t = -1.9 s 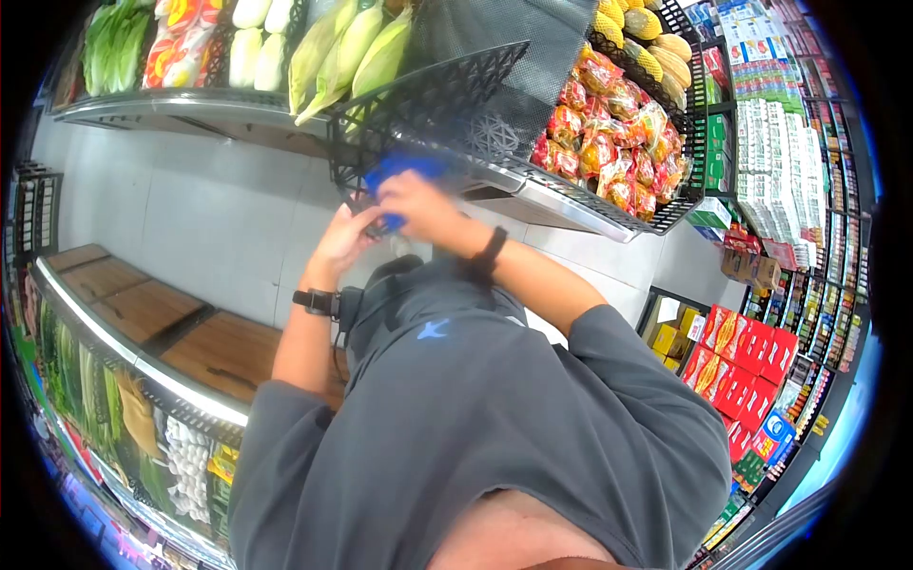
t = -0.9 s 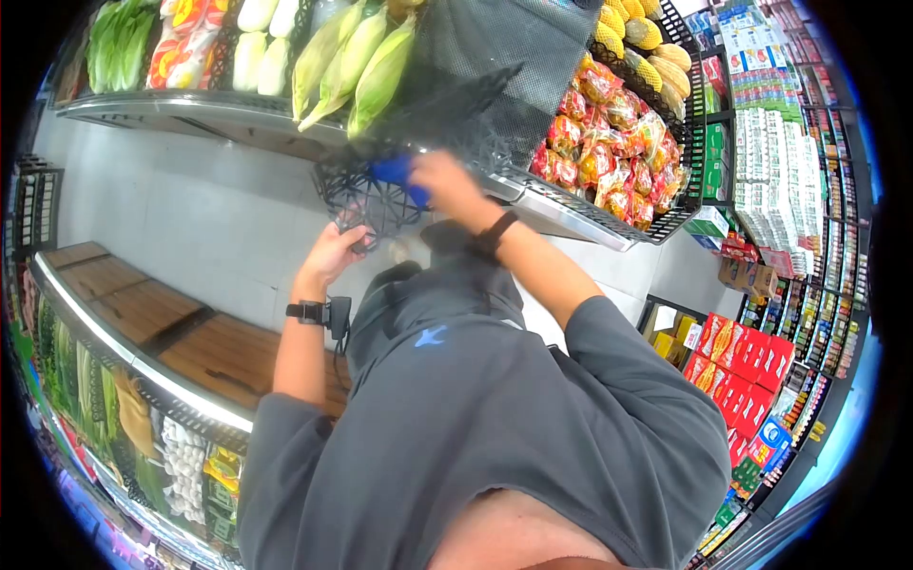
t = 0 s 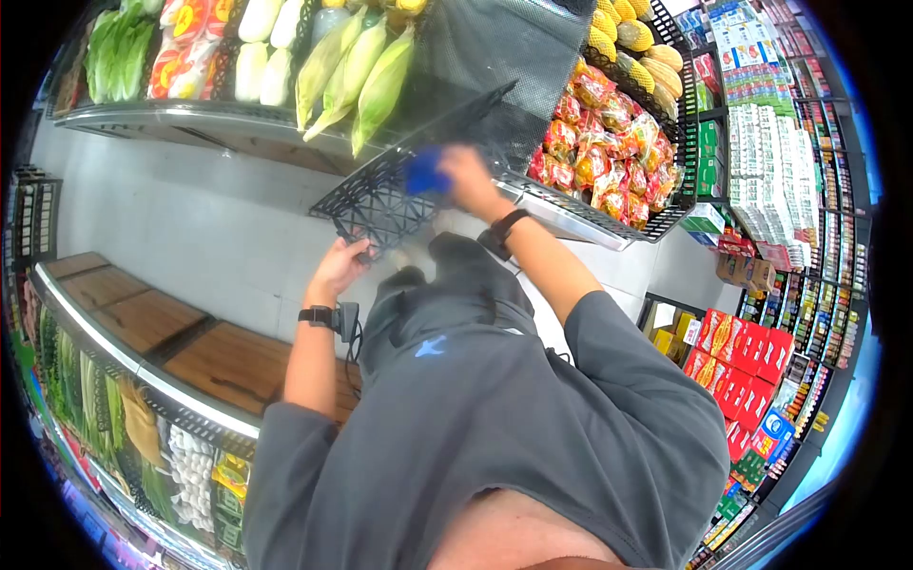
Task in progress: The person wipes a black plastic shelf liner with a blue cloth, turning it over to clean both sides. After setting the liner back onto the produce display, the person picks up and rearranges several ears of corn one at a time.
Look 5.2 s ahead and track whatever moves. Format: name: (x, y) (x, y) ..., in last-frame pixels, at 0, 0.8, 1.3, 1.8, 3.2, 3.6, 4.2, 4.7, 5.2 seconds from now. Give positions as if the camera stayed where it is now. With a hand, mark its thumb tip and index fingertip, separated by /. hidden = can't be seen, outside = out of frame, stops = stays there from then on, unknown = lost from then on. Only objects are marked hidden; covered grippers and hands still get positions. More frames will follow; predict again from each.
black plastic lattice shelf liner: (404, 178) (407, 184) (412, 152) (532, 144) (676, 214) (667, 191) (679, 167) (552, 69) (517, 75)
blue cloth: (425, 172) (438, 177) (588, 175) (666, 215) (662, 268) (659, 260) (643, 233) stops
left hand: (367, 240)/(367, 235) (380, 242)/(385, 239) (388, 240)/(387, 231) (496, 211)/(500, 203) (686, 279)/(694, 277) (704, 310)/(722, 284) (639, 235)/(644, 216) (568, 111)/(572, 87) (535, 120)/(534, 98)
right hand: (449, 181)/(440, 172) (463, 191)/(455, 184) (586, 174)/(591, 153) (684, 197)/(673, 188) (670, 230)/(635, 229) (677, 247)/(646, 211) (641, 236)/(632, 198) (646, 222)/(647, 202) (643, 222)/(643, 209)

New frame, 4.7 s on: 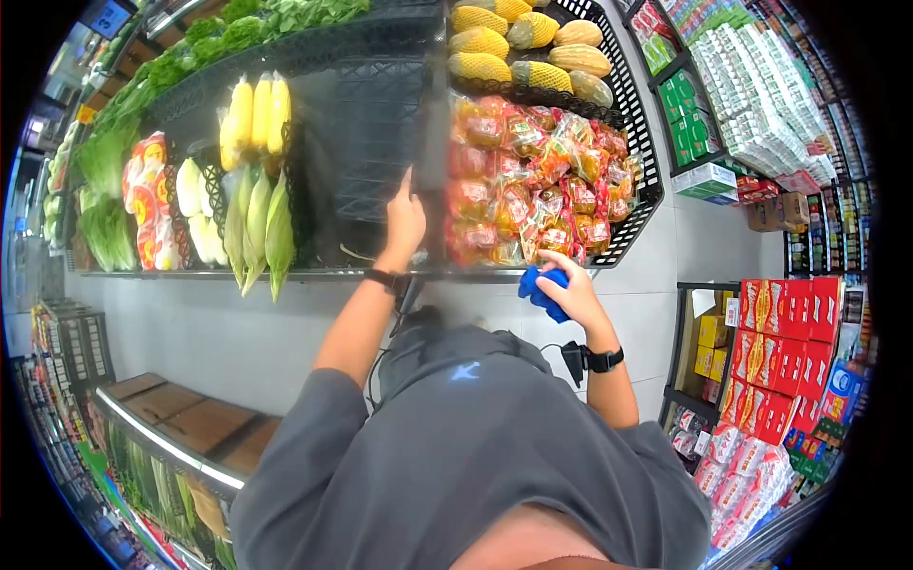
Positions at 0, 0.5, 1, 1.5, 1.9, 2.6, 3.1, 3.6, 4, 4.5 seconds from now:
black plastic lattice shelf liner: (378, 164) (381, 170) (356, 174) (364, 171) (400, 174) (405, 183) (403, 181) (344, 175) (368, 173) (398, 178)
blue cloth: (544, 291) (542, 293) (534, 279) (533, 286) (536, 291) (547, 315) (558, 330) stops
left hand: (414, 196)/(409, 168) (414, 205)/(407, 181) (397, 211)/(388, 189) (397, 202)/(395, 180) (430, 208)/(428, 183) (445, 213)/(440, 192) (446, 214)/(440, 193) (388, 200)/(380, 182) (407, 203)/(400, 185) (438, 214)/(432, 192)
right hand: (538, 281)/(540, 253) (541, 278)/(544, 259) (530, 265)/(532, 247) (529, 273)/(529, 258) (531, 278)/(531, 264) (543, 301)/(543, 285) (557, 318)/(559, 303) (555, 319)/(557, 305) stops

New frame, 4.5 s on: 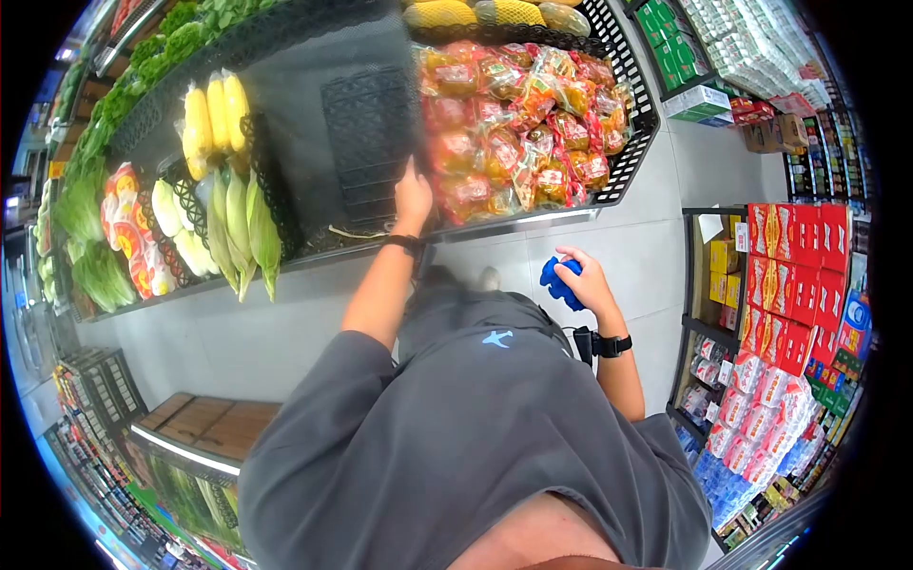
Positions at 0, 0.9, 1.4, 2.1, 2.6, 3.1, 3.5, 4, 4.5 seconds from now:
blue cloth: (562, 281) (584, 292) (599, 313) (597, 303) (554, 291) (468, 328) (282, 365) (218, 329) (185, 336)
left hand: (421, 175)/(410, 153) (423, 176)/(415, 163) (424, 175)/(413, 162) (390, 284)/(386, 280) (339, 376)/(340, 370) (288, 431)/(289, 424) (257, 390)/(226, 349) (212, 327)/(209, 307) (179, 333)/(178, 324)
right hand: (556, 268)/(556, 254) (580, 278)/(581, 262) (600, 299)/(601, 285) (593, 292)/(591, 280) (547, 281)/(546, 264) (459, 311)/(466, 290) (275, 364)/(265, 336) (233, 278)/(240, 270) (181, 179)/(198, 174)

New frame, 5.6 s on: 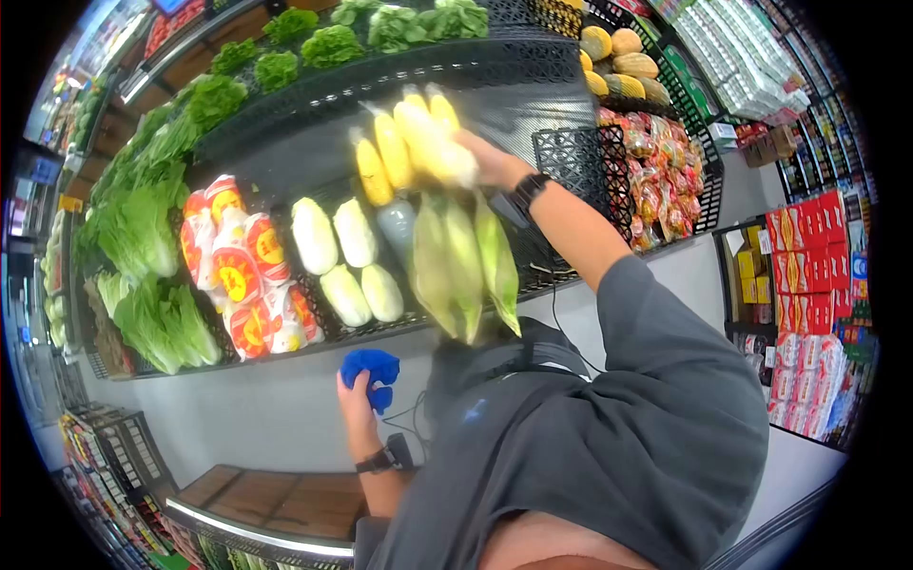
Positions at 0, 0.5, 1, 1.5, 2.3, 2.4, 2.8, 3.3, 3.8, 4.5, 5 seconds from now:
blue cloth: (371, 376) (429, 354) (430, 375) (421, 375) (377, 364) (372, 363) (386, 329) (428, 308) (458, 313) (428, 314) (370, 338)
wrapped yellow corn cob: (434, 144) (544, 211) (512, 236) (513, 240) (516, 247) stops
wrapped yellow corn cob: (445, 115) (445, 115) (445, 115) (445, 115) (448, 135) (447, 133) (450, 121) (556, 184) (537, 244) stops
wrapped yellow corn cob: (417, 108) (417, 108) (417, 108) (417, 108) (417, 108) (417, 108) (417, 108) (417, 108) (417, 108) (417, 108) (419, 131)
left hand: (364, 369)/(355, 360) (424, 351)/(414, 339) (425, 371)/(415, 362) (414, 371)/(402, 361) (371, 360)/(361, 352) (367, 359)/(357, 351) (384, 328)/(372, 314) (425, 303)/(413, 290) (455, 308)/(439, 296) (426, 311)/(411, 298) (365, 335)/(353, 324)
right hand: (446, 140)/(426, 149) (540, 229)/(542, 207) (510, 258)/(511, 247) (511, 251)/(514, 252) (433, 132)/(451, 126) (431, 134)/(452, 130) (438, 121)/(450, 114) (553, 184)/(557, 174) (533, 246)/(536, 228) (507, 165)/(509, 161) (405, 139)/(428, 130)

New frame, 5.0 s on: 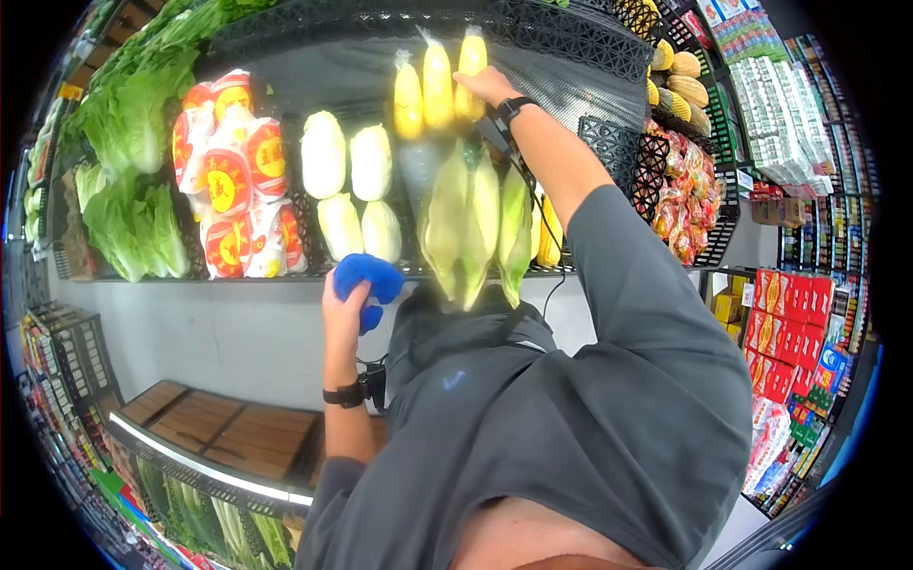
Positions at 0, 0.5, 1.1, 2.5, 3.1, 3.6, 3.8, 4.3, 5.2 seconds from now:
blue cloth: (368, 285) (366, 282) (431, 278) (380, 290) (346, 310) (408, 287) (433, 286) (466, 273) (404, 281)
wrapped yellow corn cob: (471, 76) (513, 58) (587, 215) (573, 234) stops
wrapped yellow corn cob: (438, 84) (438, 84) (438, 84) (434, 85) (441, 60) (634, 145) (620, 205) (600, 230) (596, 236)
left hand: (365, 280)/(352, 264) (362, 276)/(351, 261) (428, 270)/(416, 256) (375, 289)/(359, 275) (343, 307)/(330, 296) (405, 282)/(392, 269) (430, 277)/(418, 264) (466, 267)/(454, 251) (404, 277)/(387, 262)
right hand: (455, 78)/(479, 77) (506, 55)/(514, 56) (581, 225)/(595, 216) (428, 79)/(450, 75) (432, 64)/(446, 58) (630, 155)/(638, 139) (615, 211)/(628, 199) (597, 235)/(608, 225) (526, 146)/(529, 147)

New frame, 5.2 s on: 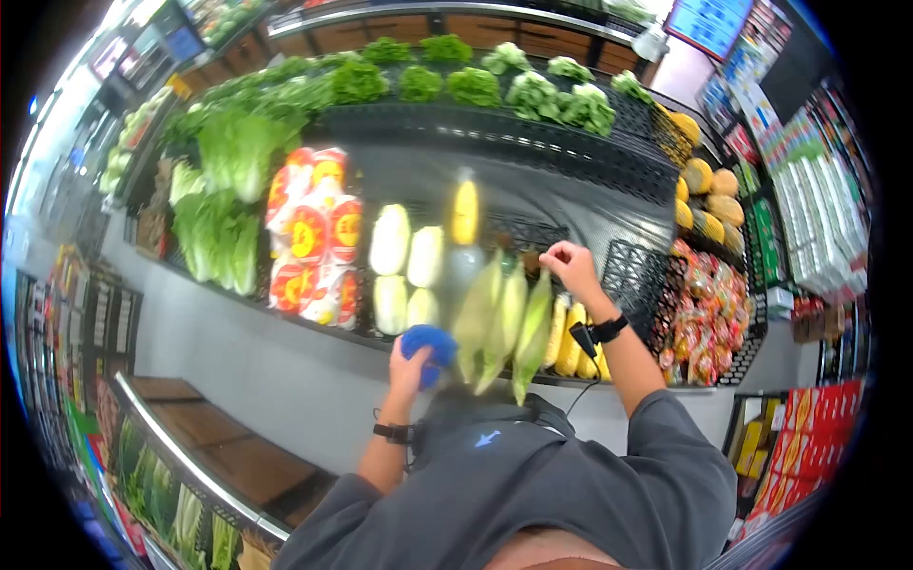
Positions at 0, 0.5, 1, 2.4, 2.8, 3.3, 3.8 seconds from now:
blue cloth: (428, 351) (357, 358) (353, 357) (469, 358) (481, 376) (445, 395) (355, 472)
small wrapped yellow corn cob: (465, 212) (464, 211) (474, 204) (633, 341) (631, 349) stops
left hand: (428, 346)/(418, 333) (353, 356)/(345, 347) (351, 357)/(343, 346) (467, 351)/(459, 339) (481, 370)/(470, 358) (443, 392)/(430, 379) (350, 467)/(347, 456)
right hand: (544, 258)/(547, 259) (448, 203)/(480, 202) (465, 194)/(480, 188) (627, 347)/(645, 333) (627, 345)/(646, 336) (631, 345)/(622, 342) (543, 413)/(532, 408)

